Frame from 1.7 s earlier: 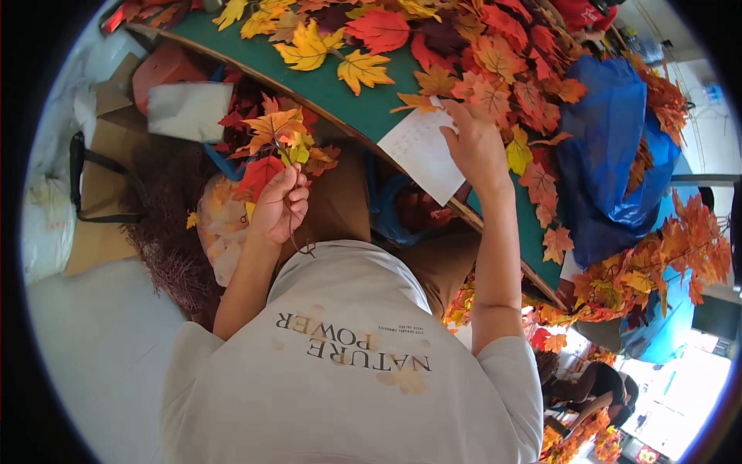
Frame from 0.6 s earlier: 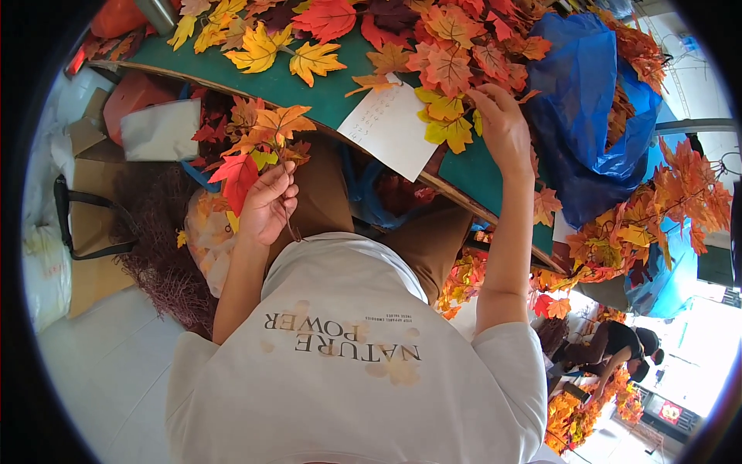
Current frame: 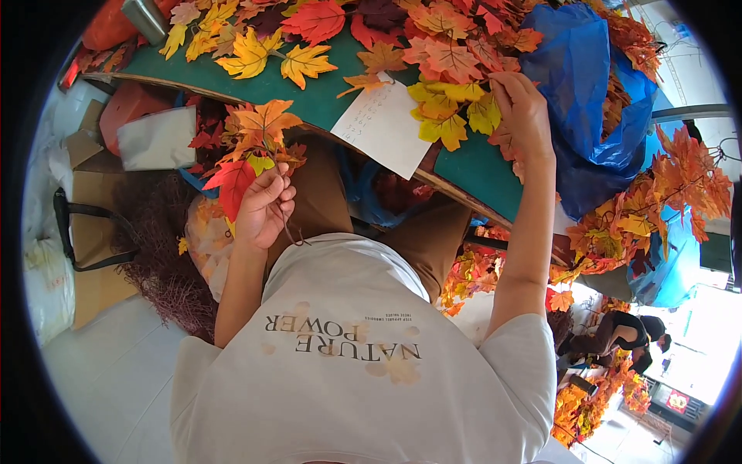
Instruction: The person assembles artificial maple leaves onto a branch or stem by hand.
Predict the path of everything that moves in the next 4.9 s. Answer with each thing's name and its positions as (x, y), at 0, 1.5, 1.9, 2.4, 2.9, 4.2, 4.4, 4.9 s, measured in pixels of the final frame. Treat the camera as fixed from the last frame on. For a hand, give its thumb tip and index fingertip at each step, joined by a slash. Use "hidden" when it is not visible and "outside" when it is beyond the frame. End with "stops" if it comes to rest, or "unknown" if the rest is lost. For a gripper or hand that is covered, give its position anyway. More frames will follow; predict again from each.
brown stem garland with autumn leaves: (253, 148) (266, 150) (270, 151) (254, 156) (220, 147) (239, 165) (237, 156) (237, 159)
yellow-green maple leaf sprig: (454, 95) (343, 122) (357, 124) (333, 132) (246, 113) (217, 140) (222, 125) (227, 126)
left hand: (277, 179)/(286, 165) (337, 161)/(338, 140) (340, 161)/(341, 140) (316, 152)/(316, 137) (256, 140)/(257, 121) (271, 171)/(275, 166) (272, 174)/(275, 168) (281, 179)/(284, 170)
right hand: (499, 85)/(496, 74) (358, 145)/(349, 156) (358, 150)/(352, 155) (335, 161)/(329, 152) (332, 172)/(312, 177) (406, 116)/(411, 113) (447, 84)/(451, 84) (471, 35)/(474, 37)

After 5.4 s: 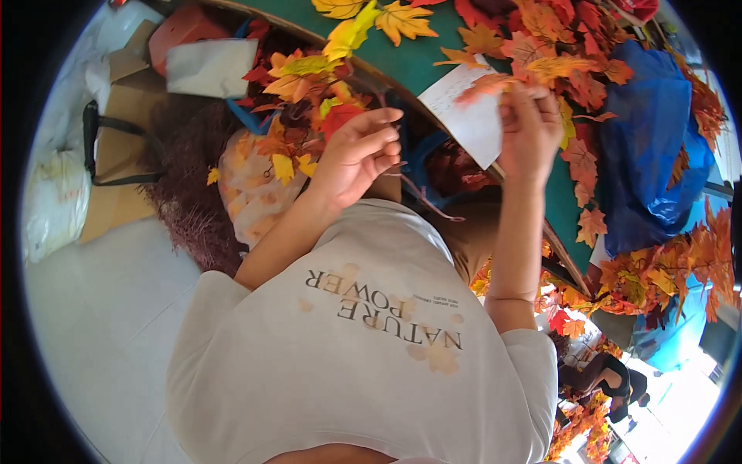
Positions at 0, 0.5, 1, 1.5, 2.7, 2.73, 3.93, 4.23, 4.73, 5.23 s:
yellow-green maple leaf sprig: (334, 46) (317, 55) (321, 57) (315, 64) (307, 83) (302, 82) (306, 73) (302, 72) (314, 71) (312, 59)
salmon and orange maple leaf sprig: (524, 77) (428, 105) (426, 105) (425, 106) (381, 117) (380, 118) (339, 127) (324, 124) (338, 126) (351, 108)
orange maple leaf sprig: hidden hidden hidden hidden hidden hidden hidden (593, 197) (590, 213) (604, 211)
left hand: (386, 132)/(395, 114) (396, 130)/(396, 107) (405, 131)/(402, 106) (404, 131)/(400, 108) (357, 125)/(370, 122) (355, 124)/(368, 121) (345, 138)/(355, 137) (337, 136)/(345, 135) (344, 128)/(356, 128) (372, 140)/(381, 129)
right hand: (519, 87)/(524, 92) (432, 118)/(428, 110) (428, 117)/(421, 112) (419, 122)/(419, 118) (387, 146)/(389, 137) (389, 147)/(391, 137) (568, 117)/(568, 103) (593, 191)/(601, 182) (606, 221)/(611, 207) (607, 207)/(613, 203)

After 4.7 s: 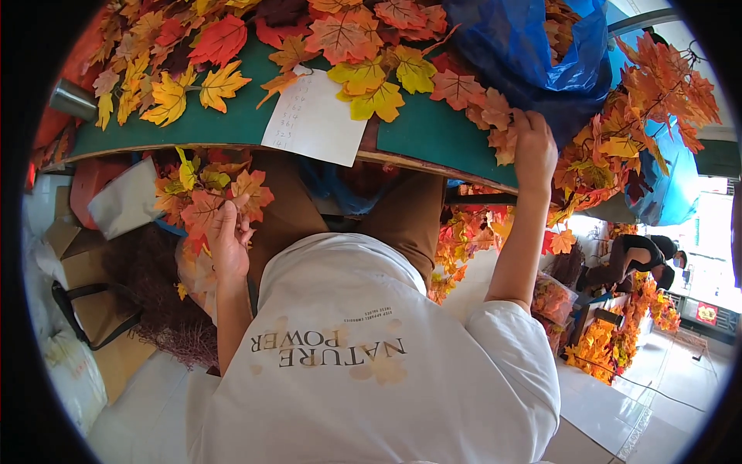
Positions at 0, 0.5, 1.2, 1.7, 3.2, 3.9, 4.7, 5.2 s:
brown stem garland with autumn leaves: (206, 197) (190, 208) (188, 218) (188, 222) (199, 219) stops
salmon and orange maple leaf sprig: (227, 203) (219, 188) (217, 189) (208, 182) (222, 176) (228, 178) stops
orange maple leaf sprig: (501, 130) (504, 121) (278, 117) (285, 157) (289, 159) (292, 154) (293, 155) (301, 158)
left hand: (230, 203)/(241, 196) (248, 203)/(251, 189) (256, 212)/(249, 184) (262, 204)/(237, 169) (276, 196)/(254, 162) (282, 196)/(260, 164) stops
right hand: (523, 128)/(519, 110) (504, 115)/(510, 107) (309, 139)/(308, 128) (288, 168)/(290, 158) (294, 181)/(296, 166) (299, 174)/(297, 178) (296, 180)/(291, 182) (300, 183)/(290, 186)

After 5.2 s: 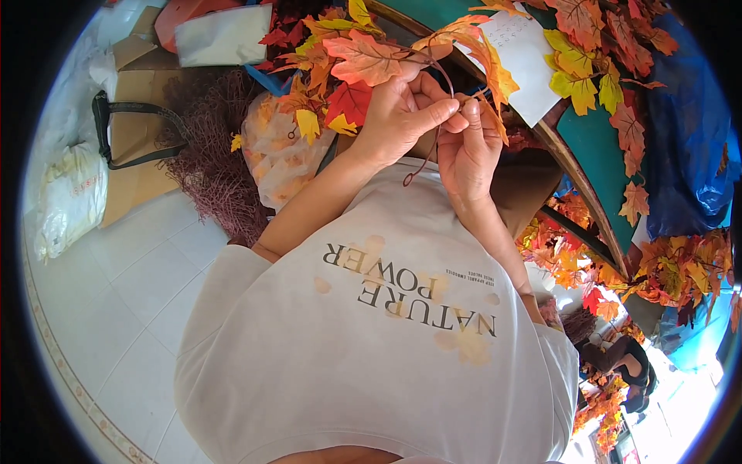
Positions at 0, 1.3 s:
left hand: (453, 104)/(445, 55) (444, 86)/(446, 70)

